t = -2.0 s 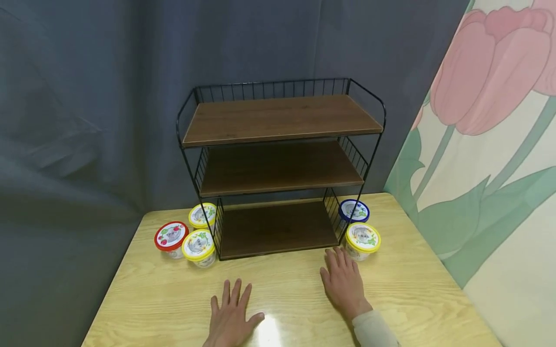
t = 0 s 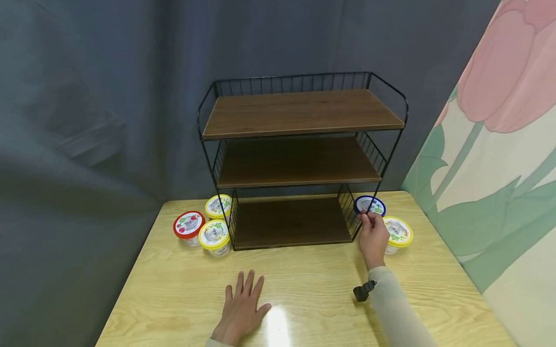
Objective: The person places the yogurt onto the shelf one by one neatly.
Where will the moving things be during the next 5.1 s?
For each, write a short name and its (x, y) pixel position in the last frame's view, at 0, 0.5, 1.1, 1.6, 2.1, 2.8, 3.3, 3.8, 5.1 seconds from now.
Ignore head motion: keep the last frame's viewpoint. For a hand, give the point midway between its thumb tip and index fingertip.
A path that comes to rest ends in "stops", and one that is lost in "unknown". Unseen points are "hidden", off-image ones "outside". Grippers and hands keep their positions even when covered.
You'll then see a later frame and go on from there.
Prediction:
yogurt tub with yellow lid: (215, 238) (215, 238) (215, 238) (216, 237) (217, 235) (216, 243) (216, 246) (219, 251) (233, 257)
left hand: (273, 290) (273, 287) (224, 248) (218, 238) (219, 236) (218, 244) (219, 248) (221, 254) (236, 259)

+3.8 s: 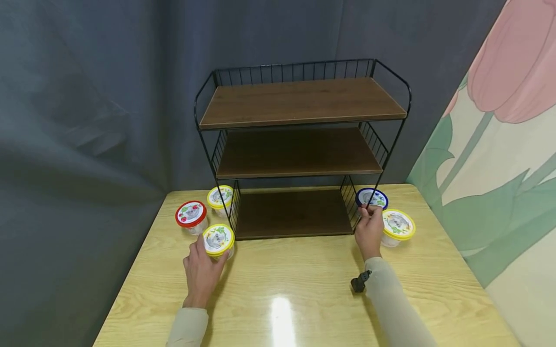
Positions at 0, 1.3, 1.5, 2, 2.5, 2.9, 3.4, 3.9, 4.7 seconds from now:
yogurt tub with yellow lid: (219, 242) (233, 248) (234, 248) (236, 249) (240, 251) (251, 249) (261, 250) (262, 252) (265, 254)
left hand: (222, 244) (236, 250) (236, 250) (237, 249) (239, 252) (254, 251) (261, 251) (264, 252) (267, 255)

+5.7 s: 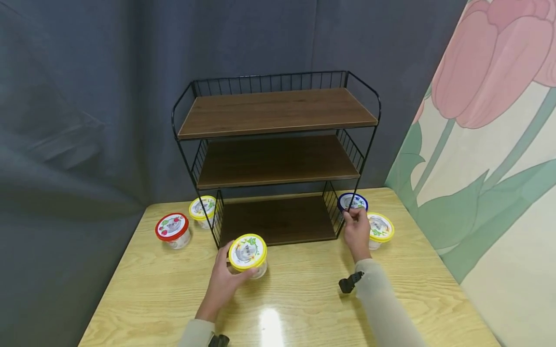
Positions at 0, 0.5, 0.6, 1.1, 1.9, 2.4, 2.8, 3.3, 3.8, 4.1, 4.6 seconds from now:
yogurt tub with yellow lid: (248, 256) (246, 240) (244, 239) (243, 230) (236, 206) (251, 184) (263, 173) (275, 169) (284, 161) (292, 158) (304, 155)
left hand: (251, 255) (245, 237) (243, 234) (243, 223) (237, 199) (250, 176) (263, 164) (276, 159) (286, 152) (293, 148) (306, 145)

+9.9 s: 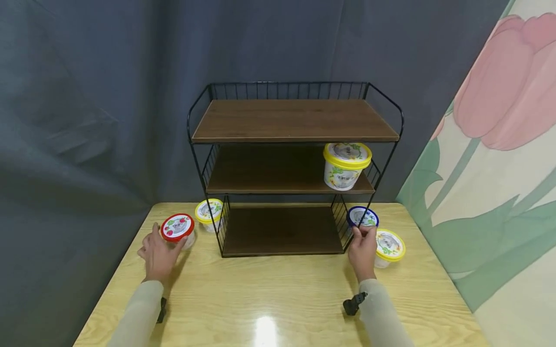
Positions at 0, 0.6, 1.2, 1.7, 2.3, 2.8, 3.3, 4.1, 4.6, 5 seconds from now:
yogurt tub with red lid: (179, 231) (178, 231) (182, 239) (186, 242) (187, 243) (186, 245) stops
left hand: (178, 230) (175, 226) (183, 234) (189, 233) (183, 231) (183, 237) (187, 242) stops

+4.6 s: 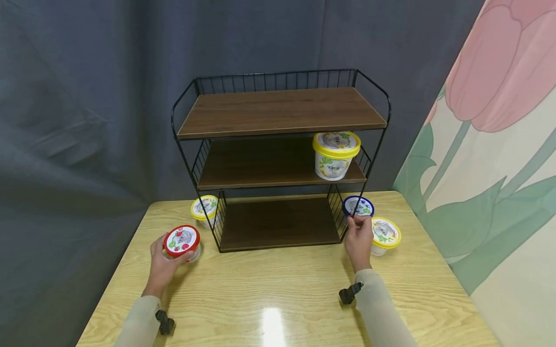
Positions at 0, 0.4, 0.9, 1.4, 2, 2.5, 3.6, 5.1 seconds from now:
yogurt tub with red lid: (182, 244) (185, 245) (188, 239) (192, 231) (208, 206) (217, 183) (234, 168) (253, 161)
left hand: (185, 242) (187, 240) (188, 235) (190, 226) (206, 201) (214, 178) (234, 158) (252, 149)

